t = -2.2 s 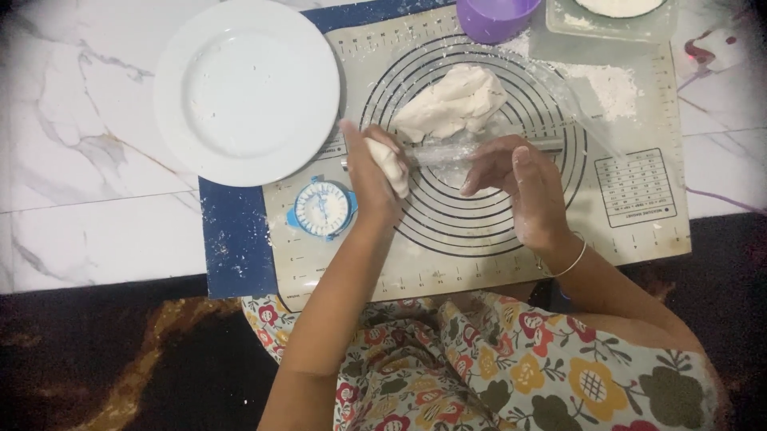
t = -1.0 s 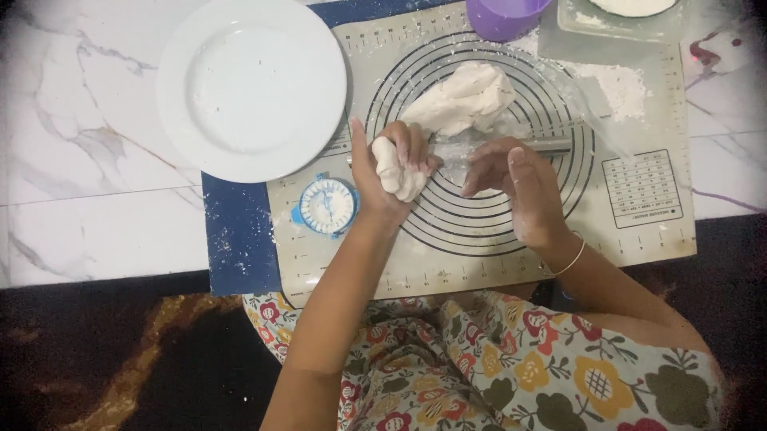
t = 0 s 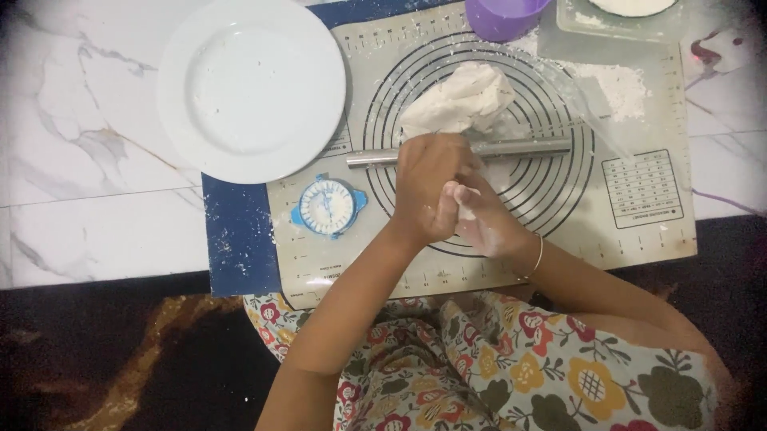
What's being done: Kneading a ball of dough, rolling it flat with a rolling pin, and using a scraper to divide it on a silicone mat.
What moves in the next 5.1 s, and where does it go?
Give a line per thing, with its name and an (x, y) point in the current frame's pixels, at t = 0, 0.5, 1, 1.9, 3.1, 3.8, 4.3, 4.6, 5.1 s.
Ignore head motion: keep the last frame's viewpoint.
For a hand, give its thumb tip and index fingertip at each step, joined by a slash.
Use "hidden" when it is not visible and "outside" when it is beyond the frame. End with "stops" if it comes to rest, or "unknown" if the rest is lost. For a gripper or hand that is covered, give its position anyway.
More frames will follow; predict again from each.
small piece of white dough: (465, 204) (470, 190) (479, 190) (482, 198) (493, 200) (475, 187) (497, 202) (500, 203) (493, 203)
left hand: (457, 183)/(474, 181) (364, 151)/(416, 131) (368, 148)/(423, 134) (369, 143)/(425, 134) (373, 140)/(432, 140) (359, 138)/(418, 138) (364, 133)/(422, 137) stops
right hand: (456, 191)/(436, 163) (470, 173)/(456, 164) (476, 178)/(465, 168) (477, 170)/(455, 187) (471, 165)/(476, 211) (491, 152)/(466, 160) (500, 146)/(483, 199) (498, 149)/(489, 196) (488, 147)/(487, 190)

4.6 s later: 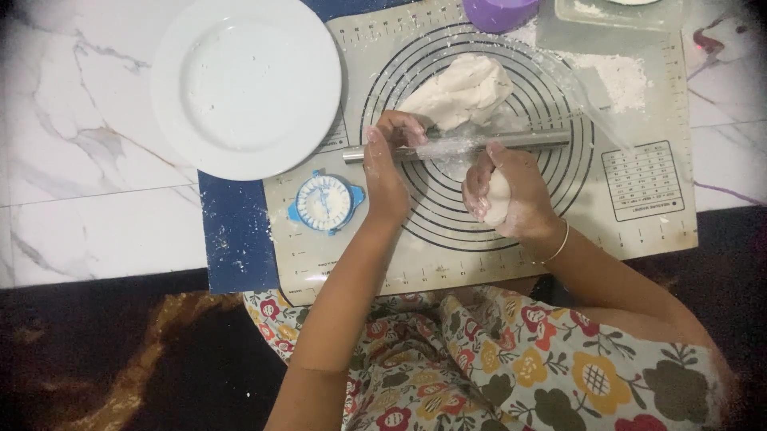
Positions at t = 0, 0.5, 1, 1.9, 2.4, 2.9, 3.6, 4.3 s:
small piece of white dough: (497, 198) (490, 198) (479, 179) (411, 163) (416, 165) (418, 170) (422, 179) (438, 180)
left hand: (361, 129)/(419, 132) (363, 128)/(421, 132) (411, 125)/(442, 139) (377, 113)/(416, 145) (374, 137)/(416, 150) (375, 163)/(411, 145) (399, 122)/(433, 164) (412, 146)/(439, 166)
right hand: (495, 143)/(486, 191) (485, 141)/(484, 184) (501, 119)/(474, 159) (470, 139)/(465, 121) (477, 127)/(471, 113) (451, 138)/(448, 129) (474, 136)/(447, 140) (447, 187)/(444, 126)

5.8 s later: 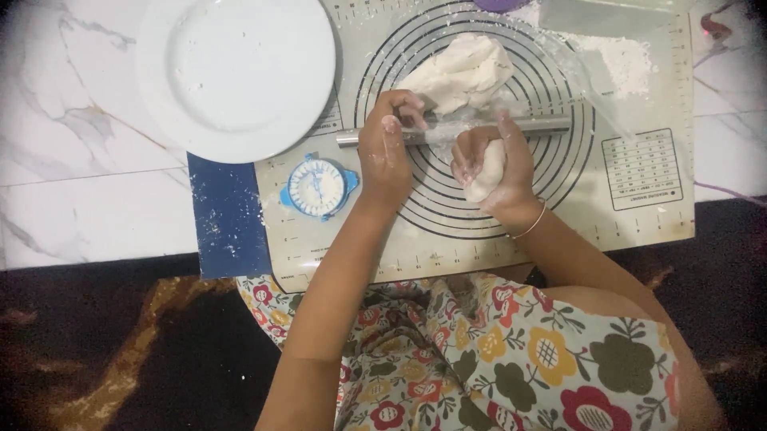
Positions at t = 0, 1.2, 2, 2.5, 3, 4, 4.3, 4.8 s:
small piece of white dough: (487, 171) (481, 169) (452, 213) (460, 198) (451, 201) (457, 200) stops
left hand: (380, 116)/(421, 103) (379, 116)/(424, 114) (389, 121)/(429, 129) (394, 116)/(432, 126) (404, 121)/(435, 132) (454, 220)/(448, 179) (449, 224)/(441, 174) (453, 218)/(447, 176)
right hand: (506, 105)/(486, 169) (520, 101)/(480, 160) (420, 183)/(439, 192) (451, 225)/(445, 170) (438, 222)/(434, 174) (465, 220)/(454, 177) (464, 224)/(452, 177) (472, 216)/(457, 175)

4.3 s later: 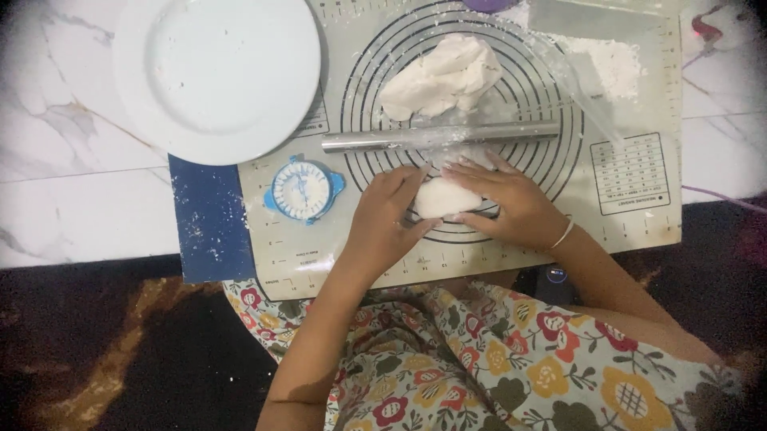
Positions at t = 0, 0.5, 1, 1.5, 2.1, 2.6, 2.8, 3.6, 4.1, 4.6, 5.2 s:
steel rolling pin: (441, 136) (441, 136) (439, 135) (453, 127) (478, 162) (458, 175) (458, 169) (469, 186) (471, 177) stops
blue and white dumpling mold: (302, 190) (302, 190) (302, 190) (302, 190) (277, 180) (287, 177) stops
left hand: (439, 222)/(430, 171) (443, 216)/(437, 172) (457, 203)/(458, 176) (414, 215)/(385, 180) (305, 205)/(219, 162) (410, 154)/(398, 119) (409, 148)/(400, 115) (437, 164)/(402, 111) (451, 161)/(404, 92) (448, 154)/(392, 86) (453, 155)/(399, 88)
right hand: (454, 221)/(442, 174) (462, 213)/(446, 171) (483, 144)/(485, 114) (466, 134)/(460, 108) (494, 172)/(487, 143) (470, 175)/(464, 155) (477, 130)/(487, 137) (482, 162)/(497, 109) (479, 120)/(505, 62) (477, 108)/(511, 41) (478, 115)/(509, 46)

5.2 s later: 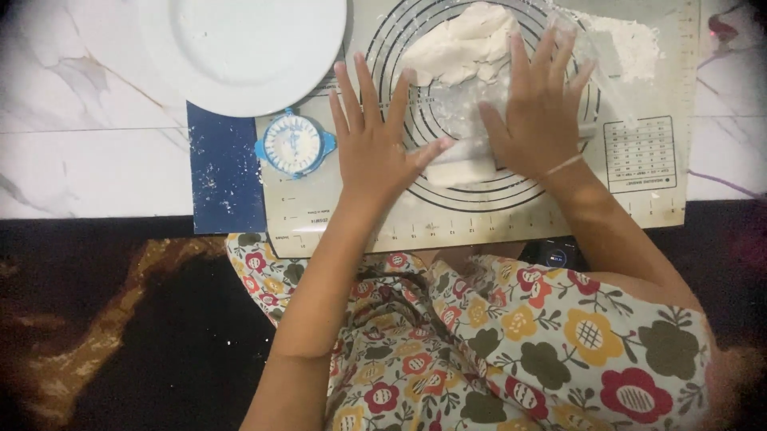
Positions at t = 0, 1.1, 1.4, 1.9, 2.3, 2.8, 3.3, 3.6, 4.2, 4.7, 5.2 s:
steel rolling pin: (473, 147) (473, 180) (466, 147) (467, 170) (469, 164) (467, 142) (468, 159) (469, 151) (463, 144) (470, 168) (469, 184)
left hand: (455, 139)/(407, 68) (462, 213)/(430, 139) (453, 144)/(412, 72) (458, 190)/(424, 113) (449, 169)/(419, 99) (445, 126)/(403, 58) (447, 162)/(400, 86) (454, 141)/(405, 64) (435, 113)/(385, 43) (446, 179)/(412, 99) (457, 209)/(421, 124)
right hand: (482, 102)/(516, 36) (493, 172)/(506, 121) (485, 106)/(514, 43) (495, 151)/(504, 95) (503, 131)/(521, 73) (489, 87)/(518, 23) (490, 124)/(510, 69) (489, 108)/(519, 45) (482, 93)/(509, 32) (496, 134)/(529, 74) (501, 172)/(525, 105)

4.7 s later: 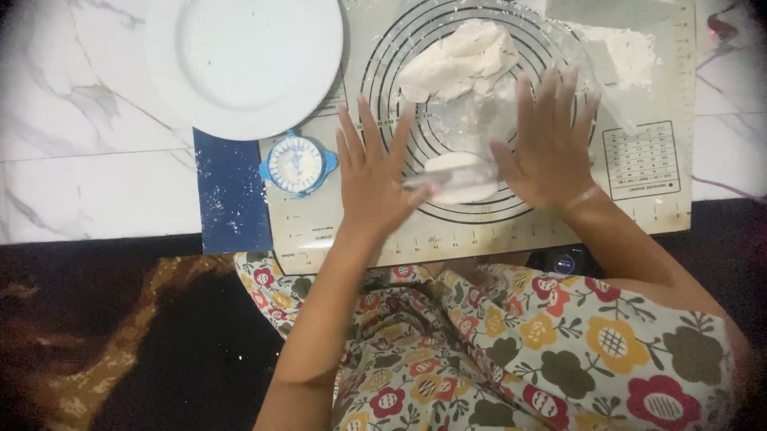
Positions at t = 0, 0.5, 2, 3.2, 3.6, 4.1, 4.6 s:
steel rolling pin: (470, 175) (469, 191) (472, 190) (473, 170) (474, 165) (466, 186) (465, 143)
left hand: (445, 187)/(409, 108) (457, 217)/(419, 134) (463, 230)/(426, 141) (460, 164)/(416, 87) (450, 159)/(408, 86) (434, 190)/(407, 121) (439, 105)/(383, 32)
right hand: (494, 140)/(525, 80) (501, 178)/(523, 111) (499, 178)/(500, 118) (513, 119)/(537, 60) (499, 112)/(525, 53) (489, 161)/(508, 100) (499, 70)/(538, 3)

